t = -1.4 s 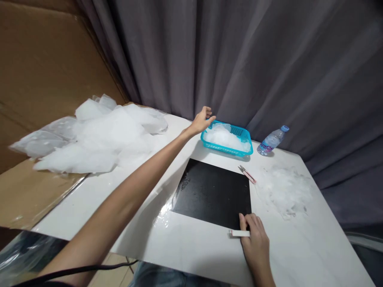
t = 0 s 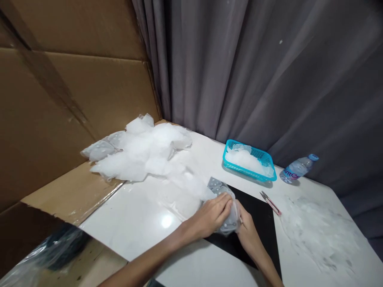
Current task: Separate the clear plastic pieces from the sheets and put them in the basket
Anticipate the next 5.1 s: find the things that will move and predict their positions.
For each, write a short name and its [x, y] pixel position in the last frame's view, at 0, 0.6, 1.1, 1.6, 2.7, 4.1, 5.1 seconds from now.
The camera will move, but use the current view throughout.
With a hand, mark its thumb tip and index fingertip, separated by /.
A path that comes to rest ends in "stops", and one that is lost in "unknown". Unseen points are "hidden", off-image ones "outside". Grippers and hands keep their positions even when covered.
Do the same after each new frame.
translucent molded plastic sheet: [206, 197] [204, 195] [220, 206] [225, 179] [233, 204] [224, 178] [218, 172]
white craft knife: [237, 227] [236, 214] [252, 213] [283, 183] [278, 196] [256, 190] [256, 190]
red thread snips: [271, 203] [271, 203] [271, 203] [271, 203] [271, 203] [270, 191] [245, 195]
left hand: [233, 203]/[233, 211] [214, 177]/[209, 171] [223, 177]/[214, 176] [246, 156]/[240, 167] [240, 189]/[233, 189] [241, 154]/[227, 148] [243, 153]/[245, 135]
right hand: [233, 206]/[225, 209] [230, 206]/[231, 208] [246, 199]/[245, 198] [275, 168]/[269, 175] [278, 198]/[275, 197] [272, 196]/[270, 195] [237, 195]/[246, 206]

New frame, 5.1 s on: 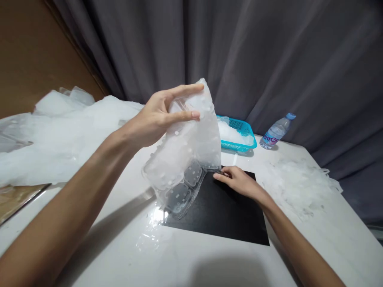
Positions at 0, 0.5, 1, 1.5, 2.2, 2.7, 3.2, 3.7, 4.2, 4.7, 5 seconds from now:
translucent molded plastic sheet: [184, 151] [173, 161] [175, 172] [178, 184] [178, 183] [180, 185] [180, 185] [179, 186] [180, 186] stops
red thread snips: [221, 173] [208, 178] [204, 196] [231, 188] [231, 179] [228, 188] [223, 188] [218, 184] [219, 180] [238, 182] [242, 176]
left hand: [204, 113]/[206, 90] [170, 121]/[172, 104] [152, 143]/[154, 129] [215, 181]/[219, 161] [214, 167]/[202, 162] [213, 175]/[209, 155] [220, 170]/[213, 157] [222, 171]/[214, 162] [220, 171]/[215, 159] [222, 167]/[215, 166] [217, 182]/[210, 171]
right hand: [213, 175]/[225, 184] [203, 178]/[204, 179] [203, 204]/[211, 204] [227, 192]/[227, 196] [233, 177]/[225, 179] [230, 177]/[234, 199] [226, 178]/[228, 197] [221, 178]/[223, 194] [222, 176]/[225, 194] [244, 177]/[246, 191] [246, 175]/[251, 179]

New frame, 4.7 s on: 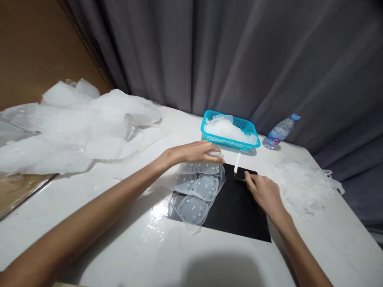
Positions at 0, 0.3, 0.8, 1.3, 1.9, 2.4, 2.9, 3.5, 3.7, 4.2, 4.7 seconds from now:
translucent molded plastic sheet: [187, 180] [186, 181] [185, 181] [187, 181] [194, 187] [205, 190] [204, 188] [206, 196] [208, 198] [210, 198] [218, 202]
white craft knife: [237, 163] [237, 163] [237, 163] [237, 163] [237, 163] [237, 163] [237, 163] [237, 163] [237, 163] [237, 163] [265, 169]
red thread snips: [241, 179] [245, 173] [256, 180] [256, 180] [256, 180] [250, 177] [258, 167] [254, 169] [254, 169] [258, 168] [255, 174]
left hand: [226, 163]/[218, 163] [220, 177]/[213, 167] [224, 168]/[216, 173] [228, 174]/[219, 176] [225, 164]/[226, 150] [204, 211]/[213, 186] [201, 219]/[203, 223] [257, 257]/[243, 251] [216, 186]/[215, 171] [213, 193]/[219, 164] [228, 190]/[227, 163]
right hand: [246, 175]/[248, 189] [248, 173]/[253, 177] [231, 173]/[230, 174] [216, 176]/[215, 179] [226, 198]/[228, 201] [250, 180]/[252, 183] [256, 168]/[255, 166] [244, 165]/[249, 168] [246, 166]/[249, 168] [252, 169]/[254, 170] [261, 172]/[265, 174]

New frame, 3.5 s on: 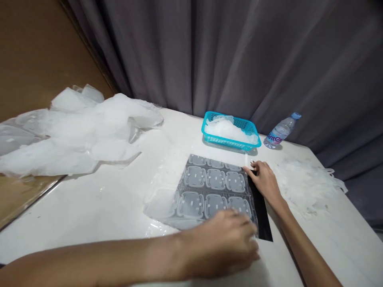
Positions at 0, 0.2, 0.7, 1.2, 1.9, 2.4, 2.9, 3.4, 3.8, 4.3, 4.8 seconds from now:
translucent molded plastic sheet: [206, 195] [210, 198] [211, 198] [219, 202] [216, 199] [211, 201] stops
white craft knife: [247, 162] [247, 162] [247, 162] [264, 166] [257, 168] [206, 180] [209, 183] [206, 185] [203, 185] [203, 184] [212, 183]
left hand: [257, 255]/[244, 250] [216, 186]/[216, 171] [214, 193]/[220, 165] [229, 190]/[228, 163] [190, 201]/[199, 168] [189, 195]/[197, 172] [199, 195]/[205, 167] [190, 198]/[198, 173] [191, 198]/[200, 169] [190, 197]/[200, 168] [187, 195]/[198, 168]
right hand: [245, 165]/[250, 168] [246, 166]/[250, 168] [253, 169]/[256, 170] [261, 172]/[266, 173] [249, 169]/[250, 173] [193, 184]/[191, 188] [192, 184]/[194, 185] [190, 186]/[189, 186] [189, 187]/[189, 188] [192, 185]/[191, 188] [200, 184]/[200, 188]

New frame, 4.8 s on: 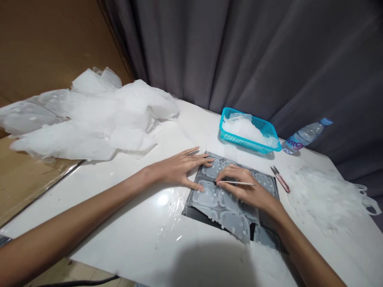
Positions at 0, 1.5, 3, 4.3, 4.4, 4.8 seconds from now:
translucent molded plastic sheet: [229, 202] [237, 197] hidden [233, 194] stops
white craft knife: [235, 183] [263, 183] [314, 203] [286, 198] [288, 196] [282, 209]
left hand: [203, 192]/[213, 165] [225, 205]/[234, 174] unknown
right hand: [218, 183]/[217, 186] [246, 185]/[244, 188] [288, 200]/[286, 204] [273, 192]/[277, 195] [274, 191]/[279, 191] [272, 204]/[270, 201]

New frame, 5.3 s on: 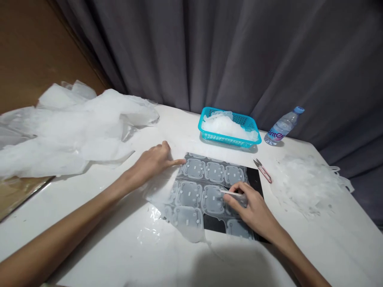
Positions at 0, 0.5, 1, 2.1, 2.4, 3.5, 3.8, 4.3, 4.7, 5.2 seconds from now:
translucent molded plastic sheet: [203, 197] [196, 198] [191, 198] [204, 201] [206, 203] [196, 210] [192, 211] [192, 212] stops
white craft knife: [232, 193] [224, 226] [206, 249] [197, 172] [199, 170] [191, 178] [180, 184] [178, 189] [167, 208] [173, 175]
left hand: [186, 159]/[173, 152] [219, 180]/[214, 159] [220, 181]/[215, 159] [203, 223]/[208, 203] [196, 227]/[208, 205] [179, 179]/[169, 183] [177, 172]/[173, 177] [177, 164]/[169, 163] [179, 166]/[168, 160] [174, 164]/[169, 161]
right hand: [228, 195]/[231, 196] [223, 213]/[217, 215] [212, 224]/[207, 230] [198, 181]/[200, 175] [198, 178]/[202, 173] [200, 175]/[196, 174] [180, 186]/[180, 188] [175, 184]/[172, 187] [177, 191]/[174, 196] [169, 172]/[172, 178]

